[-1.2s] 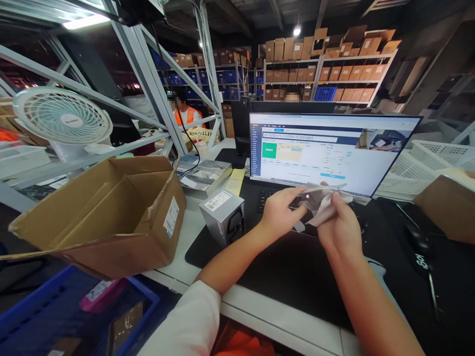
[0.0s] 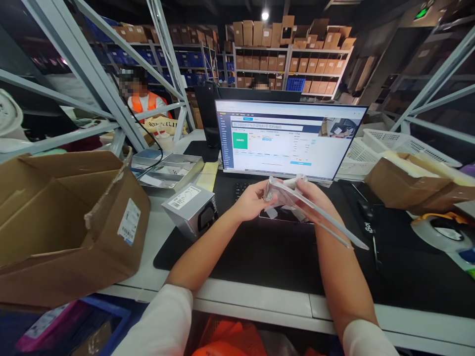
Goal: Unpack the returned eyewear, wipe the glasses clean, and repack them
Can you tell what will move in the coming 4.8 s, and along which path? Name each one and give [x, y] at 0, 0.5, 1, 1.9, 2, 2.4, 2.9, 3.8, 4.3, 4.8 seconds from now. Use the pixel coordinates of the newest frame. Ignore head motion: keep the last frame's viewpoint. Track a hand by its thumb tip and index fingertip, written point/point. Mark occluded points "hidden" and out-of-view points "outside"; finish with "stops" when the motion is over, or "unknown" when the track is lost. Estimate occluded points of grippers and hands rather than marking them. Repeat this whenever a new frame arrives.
clear-framed glasses: [288, 196] [283, 194] [277, 188] [282, 196] [272, 197] [277, 194] [281, 195] [263, 174] [267, 199] [264, 201]
white cleaning wipe: [289, 190] [292, 192] [283, 197] [289, 209] [278, 208] [284, 209] [287, 207] [292, 186] [276, 188] [275, 191]
left hand: [279, 196]/[283, 184] [270, 191]/[275, 180] [269, 191]/[276, 182] [277, 203]/[281, 192] [279, 202]/[283, 191] [276, 197]/[280, 186] [279, 199]/[286, 191] [255, 180]/[254, 168] [273, 200]/[262, 186] [268, 197]/[256, 184]
right hand: [296, 179]/[279, 186] [292, 179]/[288, 183] [299, 182]/[284, 188] [278, 214]/[280, 216] [276, 208]/[274, 208] [276, 211]/[275, 213] [277, 209]/[274, 210] [290, 179]/[278, 181] [270, 189]/[267, 189] [270, 189]/[269, 190]

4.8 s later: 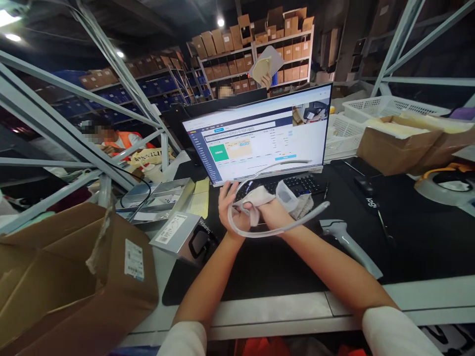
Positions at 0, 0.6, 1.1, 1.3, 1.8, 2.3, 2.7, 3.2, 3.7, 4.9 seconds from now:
clear-framed glasses: [249, 212] [250, 205] [247, 198] [240, 192] [261, 213] [258, 215] [255, 203] [250, 200] [246, 188] [215, 182]
white cleaning wipe: [258, 198] [268, 189] [278, 191] [287, 190] [284, 207] [281, 216] [272, 214] [269, 211] [262, 202] [395, 185]
left hand: [251, 207]/[236, 197] [254, 207]/[240, 196] [240, 203]/[234, 188] [224, 199]/[227, 185] [252, 211]/[262, 197] [254, 209]/[270, 202] [255, 208]/[260, 195] [251, 204]/[254, 193] [236, 191]/[230, 182] [221, 179]/[224, 177]
right hand: [251, 197]/[251, 199] [258, 195]/[257, 195] [265, 194]/[269, 197] [273, 191]/[278, 199] [270, 219]/[263, 216] [266, 227]/[258, 222] [259, 212]/[255, 214] [257, 213]/[261, 216] [246, 196]/[241, 192] [375, 168]/[378, 167]

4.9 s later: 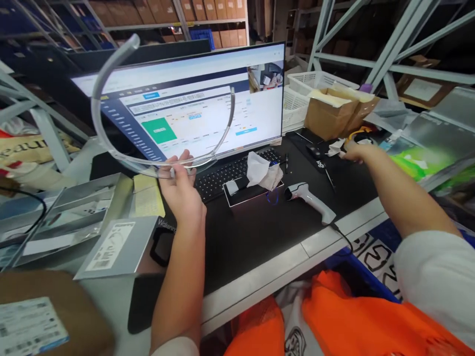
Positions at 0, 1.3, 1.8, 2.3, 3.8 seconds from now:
clear-framed glasses: [167, 166] [186, 165] [197, 168] [217, 171] [186, 160]
narrow translucent temple sleeve: hidden [233, 151] [227, 167] [238, 171] [263, 144]
left hand: [176, 161]/[178, 158] [178, 162]/[191, 159] [190, 163]/[205, 158] [207, 162]/[223, 162] [183, 160]/[189, 157]
right hand: [324, 133]/[326, 133] [231, 126]/[231, 130] [232, 177]/[238, 177] [239, 167]/[226, 165] [263, 134]/[260, 144]

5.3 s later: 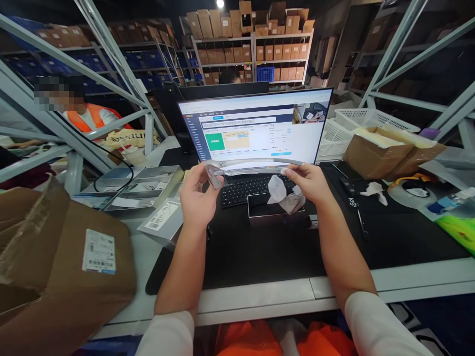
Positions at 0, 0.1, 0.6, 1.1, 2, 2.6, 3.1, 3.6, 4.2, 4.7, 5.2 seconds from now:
clear-framed glasses: [249, 170] [252, 174] [262, 181] [264, 194] [262, 186] [264, 189] [266, 191] [267, 191] [268, 191] [269, 188] [230, 160]
narrow translucent temple sleeve: [291, 170] [294, 173] [298, 184] [301, 195] [321, 172] [340, 192] [315, 188] [311, 174] [322, 178] [337, 197] [305, 188]
left hand: [223, 177]/[216, 164] [227, 179]/[221, 166] [244, 189]/[234, 176] [254, 201]/[244, 184] [233, 196]/[215, 180] [237, 201]/[219, 182] [240, 207]/[225, 194] [244, 208]/[232, 198] [247, 206]/[235, 195] [247, 198]/[234, 186] [221, 172]/[209, 162]
right hand: [284, 171]/[283, 172] [284, 172]/[282, 172] [292, 164]/[287, 168] [287, 172]/[287, 178] [323, 159]/[318, 163] [323, 163]/[322, 168] [313, 166]/[310, 166] [300, 171]/[298, 166] [308, 164]/[308, 168] [331, 157]/[327, 165] [303, 186]/[299, 188]

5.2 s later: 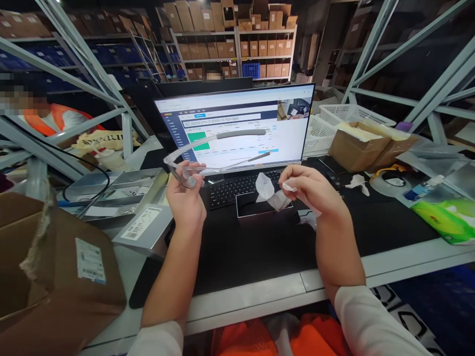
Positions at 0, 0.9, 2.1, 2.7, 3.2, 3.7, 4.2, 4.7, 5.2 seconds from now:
clear-framed glasses: [212, 160] [225, 169] [233, 171] [237, 172] [237, 171] [238, 175] [243, 201] [223, 174] [246, 177]
narrow translucent temple sleeve: [289, 186] [287, 178] [285, 180] [286, 179] [286, 180] [286, 178] [284, 201] [264, 154] [251, 180]
left hand: [202, 174]/[189, 163] [204, 177]/[192, 167] [206, 180]/[195, 167] [208, 181]/[198, 168] unknown
right hand: [288, 184]/[284, 186] [284, 163]/[284, 169] [284, 161]/[285, 165] [285, 161]/[286, 162] [283, 160]/[283, 165] [280, 162]/[280, 169] [269, 194]/[270, 203] [260, 168]/[261, 175] [250, 187]/[251, 190]

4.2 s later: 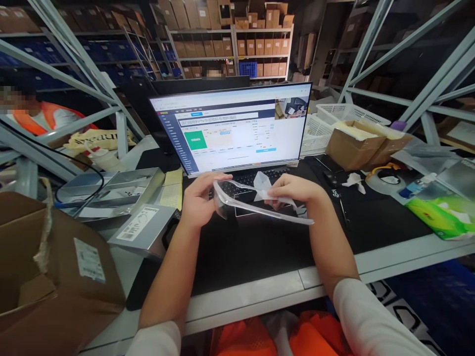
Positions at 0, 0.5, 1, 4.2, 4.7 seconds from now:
clear-framed glasses: [241, 200] [221, 173] [244, 176] [185, 174] [228, 198]
narrow translucent temple sleeve: [282, 200] [261, 153] [249, 179] hidden hidden
frosted white eyewear pouch: [262, 185] [262, 185] hidden [306, 187] [273, 235]
left hand: [232, 197]/[224, 179] [217, 170]/[221, 170] [235, 179]/[229, 171] [185, 179]/[184, 177] [237, 211]/[240, 196]
right hand: [266, 193]/[268, 201] [258, 167]/[258, 174] [248, 186]/[249, 189] [329, 185]/[330, 187] [266, 217]/[278, 221]

